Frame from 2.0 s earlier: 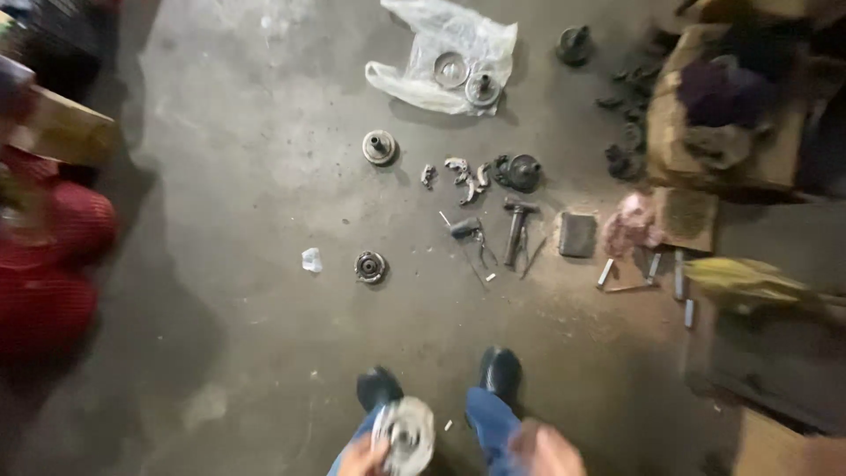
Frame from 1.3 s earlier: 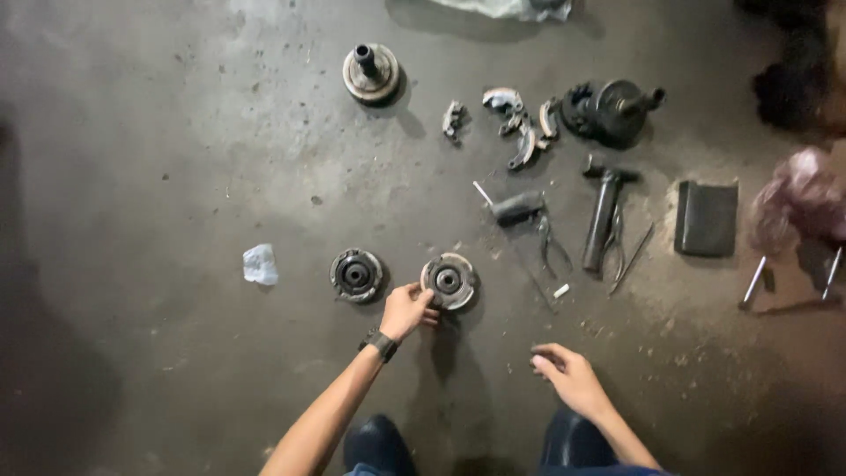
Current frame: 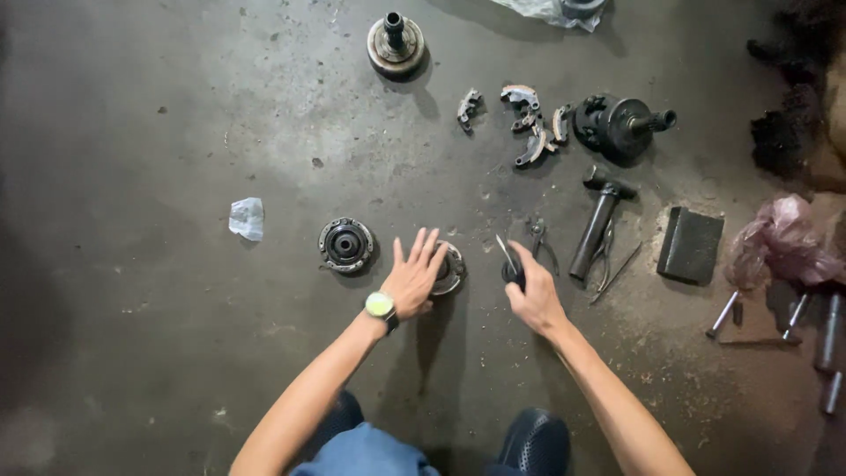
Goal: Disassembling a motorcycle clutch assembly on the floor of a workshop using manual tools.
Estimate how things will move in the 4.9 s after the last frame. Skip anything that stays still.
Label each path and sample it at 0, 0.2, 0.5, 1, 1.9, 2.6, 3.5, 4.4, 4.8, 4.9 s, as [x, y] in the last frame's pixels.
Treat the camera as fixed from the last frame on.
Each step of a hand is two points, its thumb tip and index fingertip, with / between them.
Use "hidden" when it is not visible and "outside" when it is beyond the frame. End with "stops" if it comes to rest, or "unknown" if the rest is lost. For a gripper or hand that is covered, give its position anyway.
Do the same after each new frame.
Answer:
round metal clutch assembly: [443, 268] [441, 269] [443, 284] [446, 285] [448, 289] [451, 290] stops
black-handled pick tool: [512, 264] [502, 294] [476, 293] [477, 299] [480, 307] [478, 315] hidden [521, 270] [483, 296] [484, 298]
left hand: [431, 305]/[440, 241] [443, 305]/[443, 241] [449, 314]/[423, 261] [450, 313]/[435, 261] [441, 268]/[442, 263] [434, 260]/[433, 257] [451, 323]/[433, 265] [454, 274]/[454, 269] stops
right hand: [509, 280]/[511, 246] [489, 297]/[491, 272] [463, 290]/[461, 272] [458, 287]/[454, 268] [464, 277]/[458, 279] [472, 313]/[472, 307] [464, 292]/[463, 276] [475, 287]/[468, 277] [471, 278]/[468, 280] [473, 280]/[471, 281]

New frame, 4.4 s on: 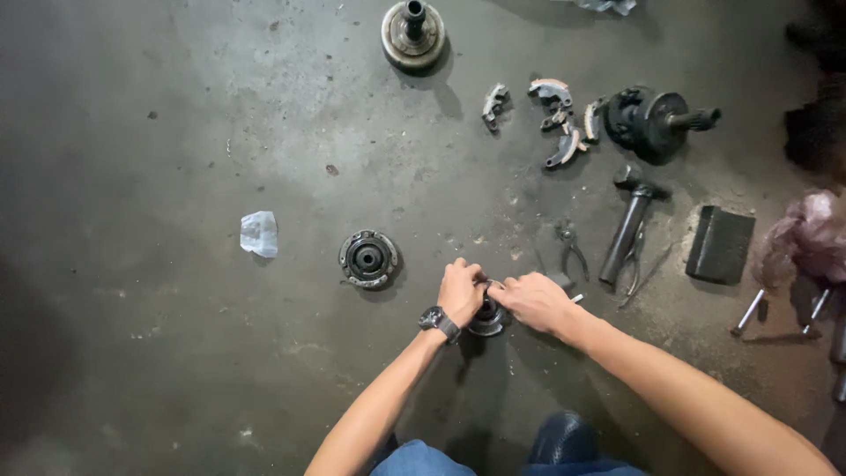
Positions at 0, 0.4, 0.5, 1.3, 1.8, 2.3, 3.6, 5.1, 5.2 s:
black-handled pick tool: [556, 282] [513, 307] [516, 310] [536, 320] [518, 337] [550, 346] hidden [582, 353] [583, 351]
left hand: [484, 285]/[483, 280] [481, 285]/[482, 280] [483, 288]/[485, 282] [483, 297]/[486, 287] [478, 297]/[482, 288] [472, 309]/[481, 272] [481, 284]/[479, 269] [476, 293]/[478, 285] [472, 289]/[474, 282]
right hand: [508, 300]/[500, 289] [501, 288]/[497, 289] [504, 292]/[500, 291] [528, 315]/[524, 312] [506, 334]/[507, 328] [524, 318]/[523, 310] [498, 299]/[495, 281] [545, 336]/[554, 315] [546, 338]/[556, 315]

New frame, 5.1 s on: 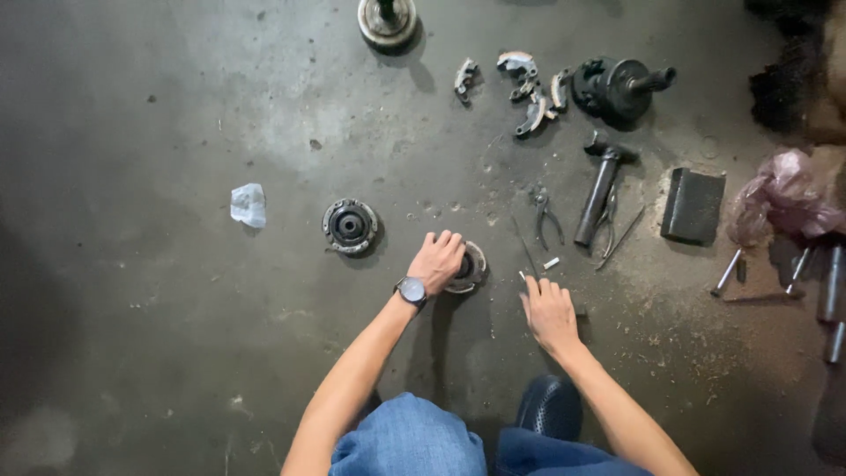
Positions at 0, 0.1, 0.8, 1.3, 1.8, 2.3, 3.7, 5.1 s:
round metal clutch assembly: [461, 266] [461, 265] [459, 264] [458, 263] [459, 266] [459, 264] [456, 248] [454, 247]
flat metal chisel: [621, 238] [621, 238] [621, 238] [621, 238] [621, 238] [621, 238] [666, 238] [514, 255]
left hand: [453, 257]/[455, 248] [449, 254]/[451, 246] [436, 290]/[433, 276] [434, 279]/[431, 273] [438, 275]/[431, 272] [432, 278]/[430, 271] [453, 278]/[434, 226] [456, 276]/[433, 230]
right hand: [522, 297]/[529, 276] [523, 300]/[532, 276] [485, 282]/[485, 276] [483, 279]/[482, 278] [477, 282]/[478, 283] [566, 243]/[568, 241] [656, 236]/[660, 235] [509, 261]/[509, 249]

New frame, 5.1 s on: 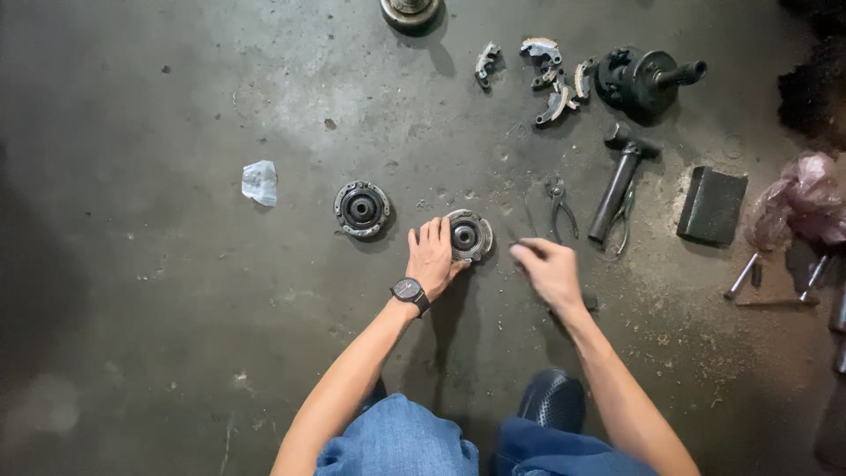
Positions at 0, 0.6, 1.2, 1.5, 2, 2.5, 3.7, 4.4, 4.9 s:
flat metal chisel: [526, 246] [527, 252] [520, 255] [523, 254] [542, 264] [531, 253] [580, 250] [613, 268] [617, 272]
thin metal retaining ring: hidden hidden hidden hidden hidden [464, 248] [424, 203] stops
left hand: [466, 265]/[444, 217] [465, 266]/[445, 218] [465, 267]/[445, 219] [471, 265]/[446, 215] [457, 265]/[483, 212] [444, 256]/[440, 254] [407, 232]/[410, 230] [413, 204]/[412, 202] [433, 222]/[434, 212]
right hand: [521, 252]/[521, 240] [522, 250]/[522, 246] [528, 255]/[525, 253] [529, 252]/[523, 252] [556, 262]/[554, 261] [524, 249]/[525, 246] [597, 247]/[583, 248] [596, 269]/[609, 263] [509, 265]/[514, 252]

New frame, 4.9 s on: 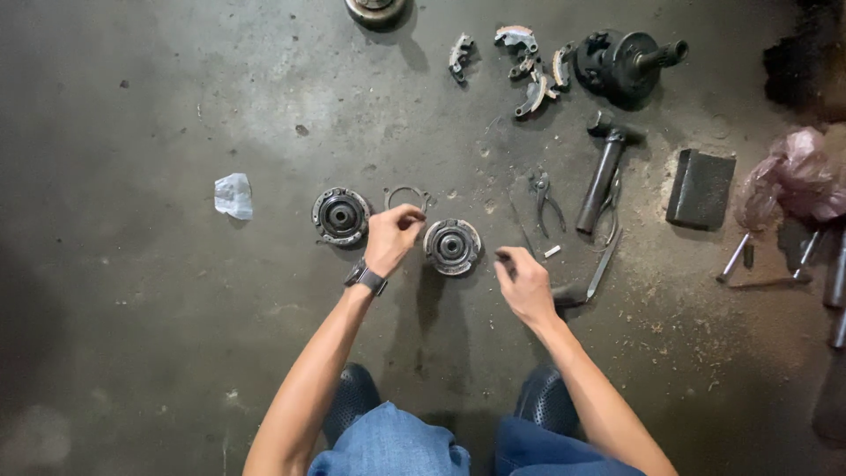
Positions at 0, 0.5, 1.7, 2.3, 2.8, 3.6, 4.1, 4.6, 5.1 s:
round metal clutch assembly: [452, 246] [451, 250] [448, 253] [448, 252] [448, 252] [445, 261] [453, 265] stops
metal pliers: [545, 202] [545, 202] [545, 202] [545, 202] [543, 193] [489, 265] [493, 286] [484, 326] [488, 303]
left hand: [417, 224]/[417, 214] [419, 274]/[418, 272] [449, 275]/[448, 278] [456, 290]/[459, 291] [433, 266]/[428, 263] [430, 280]/[425, 276] [451, 231]/[448, 228] stops
right hand: [497, 263]/[501, 250] [468, 260]/[471, 229] [471, 285]/[463, 279] [472, 290]/[465, 289] [536, 202]/[559, 181] [483, 267]/[483, 262] [487, 290]/[486, 299] [480, 323]/[472, 322] [489, 299]/[479, 300]

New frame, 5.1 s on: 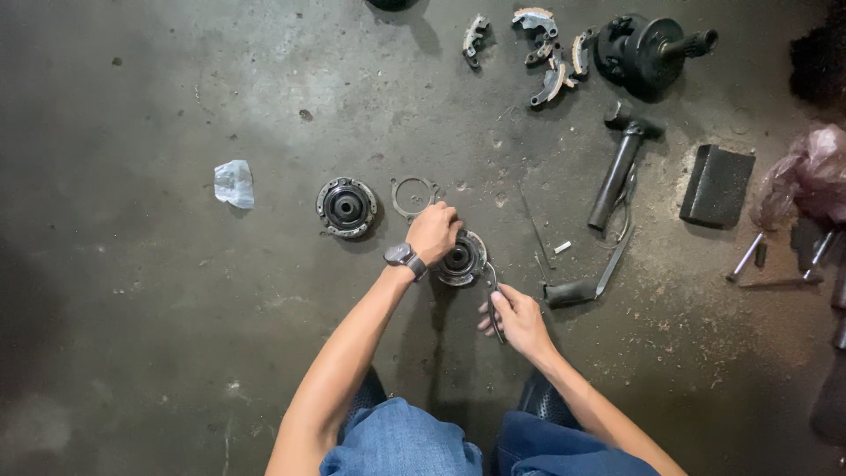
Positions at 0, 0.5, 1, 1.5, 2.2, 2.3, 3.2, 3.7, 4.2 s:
metal pliers: [493, 297] [488, 295] [490, 289] [486, 275] [482, 256] stops
left hand: [460, 224]/[454, 223] [459, 221]/[456, 219] [460, 229]/[457, 226] [456, 234]/[458, 226] stops
right hand: [495, 295]/[485, 294] [495, 294]/[484, 283] [495, 287]/[484, 278] [492, 266]/[479, 259] [483, 240]/[474, 253] stops

